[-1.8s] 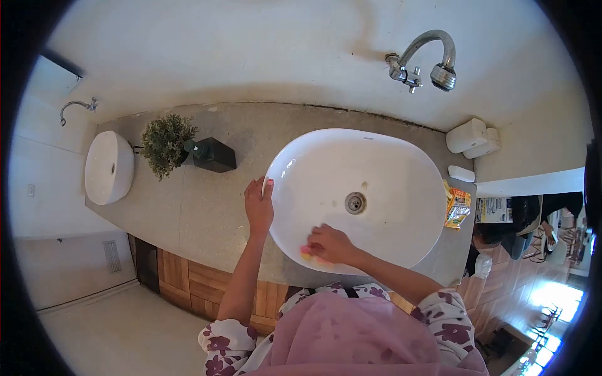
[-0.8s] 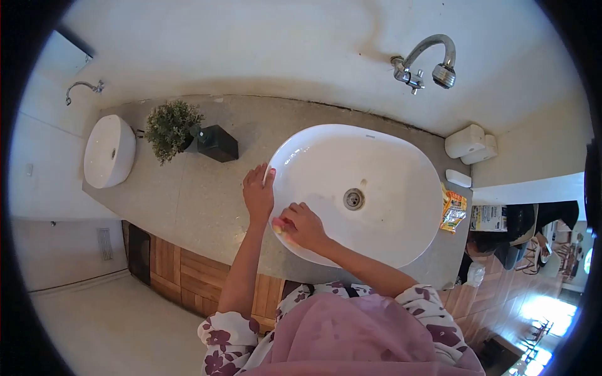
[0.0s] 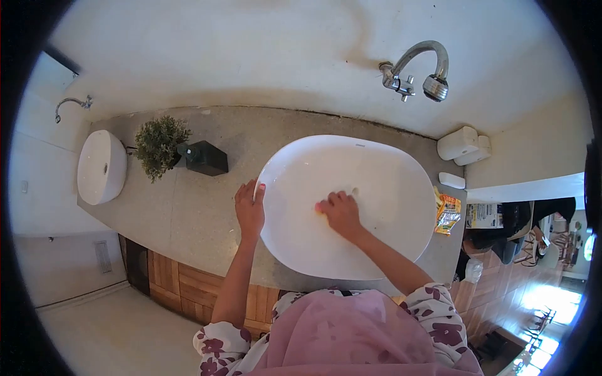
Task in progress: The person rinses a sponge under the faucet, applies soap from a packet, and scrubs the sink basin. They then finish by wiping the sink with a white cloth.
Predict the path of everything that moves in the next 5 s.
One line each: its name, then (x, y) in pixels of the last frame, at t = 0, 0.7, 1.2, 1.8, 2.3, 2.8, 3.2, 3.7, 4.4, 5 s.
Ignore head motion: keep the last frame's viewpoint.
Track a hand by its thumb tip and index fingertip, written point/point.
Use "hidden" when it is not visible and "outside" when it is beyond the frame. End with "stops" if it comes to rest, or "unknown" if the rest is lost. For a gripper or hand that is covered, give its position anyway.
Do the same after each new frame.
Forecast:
pink and yellow smiley sponge: (322, 208) (340, 254) (369, 199) (344, 246) (346, 181) (381, 152) (299, 143) (267, 229) (375, 260) (330, 178)
left hand: (262, 186)/(257, 180) (262, 186)/(256, 180) (262, 187)/(255, 180) (263, 186)/(254, 181) (262, 187)/(255, 181) (263, 185)/(257, 178) (259, 185)/(255, 178) (229, 195)/(236, 177) (267, 190)/(252, 181) (266, 189)/(253, 183)
right hand: (324, 210)/(325, 207) (341, 255)/(342, 250) (369, 201)/(369, 198) (346, 244)/(347, 241) (347, 183)/(345, 181) (385, 147)/(390, 141) (301, 139)/(303, 139) (259, 217)/(254, 210) (369, 261)/(374, 255) (334, 176)/(334, 175)

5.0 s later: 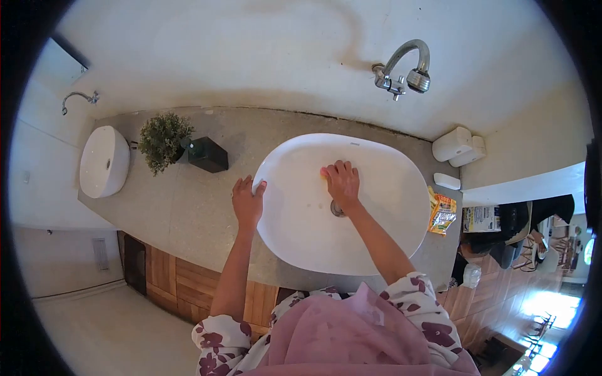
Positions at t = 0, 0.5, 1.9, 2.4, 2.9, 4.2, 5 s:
pink and yellow smiley sponge: (325, 175) (308, 214) (284, 245) (288, 183) (330, 258) (340, 269) (291, 261)
right hand: (329, 173)/(329, 172) (311, 213)/(309, 211) (280, 240)/(287, 239) (290, 180)/(293, 180) (322, 255)/(329, 252) (335, 267)/(332, 264) (290, 263)/(292, 261)

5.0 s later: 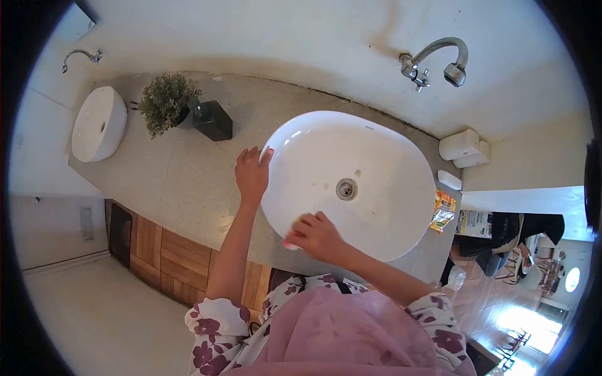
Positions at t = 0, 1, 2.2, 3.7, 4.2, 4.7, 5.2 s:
pink and yellow smiley sponge: (294, 241) (323, 171) (326, 120) (311, 223) (315, 154) (328, 229) (317, 199)
left hand: (270, 152)/(260, 150) (270, 152)/(259, 151) (255, 148)/(259, 143) (271, 156)/(261, 150) stops
right hand: (294, 242)/(297, 240) (325, 171)/(326, 169) (330, 115)/(334, 109) (313, 222)/(313, 219) (316, 154)/(316, 152) (330, 230)/(330, 226) (318, 196)/(320, 194)

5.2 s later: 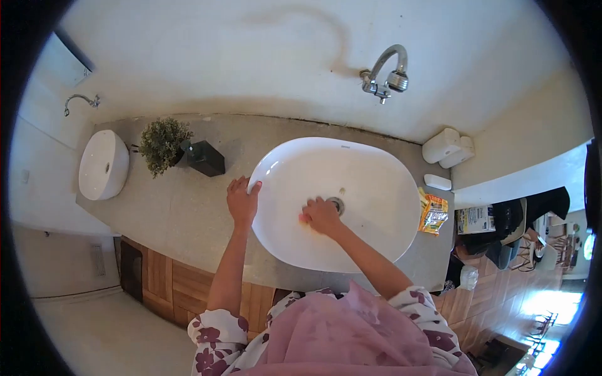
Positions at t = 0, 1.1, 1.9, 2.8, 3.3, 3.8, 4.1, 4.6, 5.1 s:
pink and yellow smiley sponge: (306, 219) (366, 242) stops
white oblong scrub brush: (437, 181) (437, 181) (348, 219) (319, 219) (320, 228) (313, 215) (313, 213) (319, 226) (313, 213)
left hand: (259, 184)/(248, 178) (259, 185)/(243, 171) (259, 186)/(244, 171) (258, 186)/(251, 165) stops
right hand: (307, 217)/(308, 214) (440, 188)/(440, 176) (351, 225)/(355, 209) (315, 226)/(312, 208) (313, 234)/(310, 217) (310, 221)/(310, 203) (310, 220)/(311, 203) (313, 233)/(316, 216) (311, 219)/(313, 202)

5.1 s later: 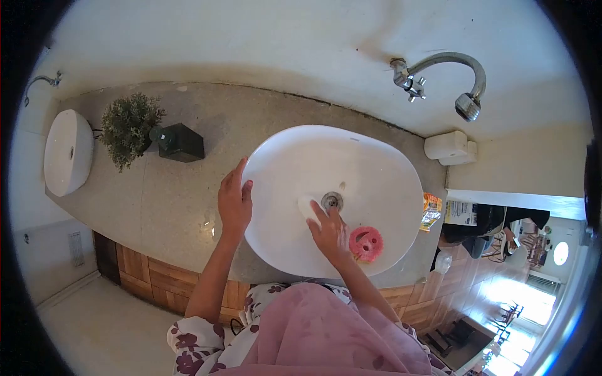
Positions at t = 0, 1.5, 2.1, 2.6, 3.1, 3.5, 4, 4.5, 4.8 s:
white oblong scrub brush: (311, 211) (313, 217) (312, 210) (315, 216) (318, 221) (314, 211) (309, 218) (305, 219) (305, 223)
right hand: (311, 222)/(314, 202) (313, 226)/(317, 207) (313, 221)/(317, 202) (314, 226)/(318, 207) (315, 228)/(320, 210) (313, 222)/(318, 202) (308, 229)/(310, 210) (303, 228)/(305, 209) (303, 231)/(304, 212)

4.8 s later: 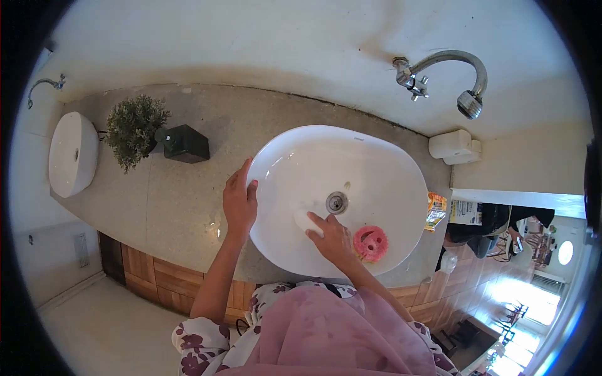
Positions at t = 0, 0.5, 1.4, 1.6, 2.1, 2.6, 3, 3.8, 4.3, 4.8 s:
white oblong scrub brush: (310, 223) (312, 215) (321, 223) (316, 212) (337, 221) (340, 209) (339, 195) (331, 190) (340, 180) (332, 187)
right hand: (308, 231)/(309, 212) (309, 218)/(312, 207) (318, 221)/(319, 210) (315, 212)/(317, 200) (340, 225)/(338, 215) (341, 217)/(348, 203) (340, 198)/(356, 176) (331, 191)/(341, 165) (336, 184)/(349, 161) (331, 188)/(343, 164)

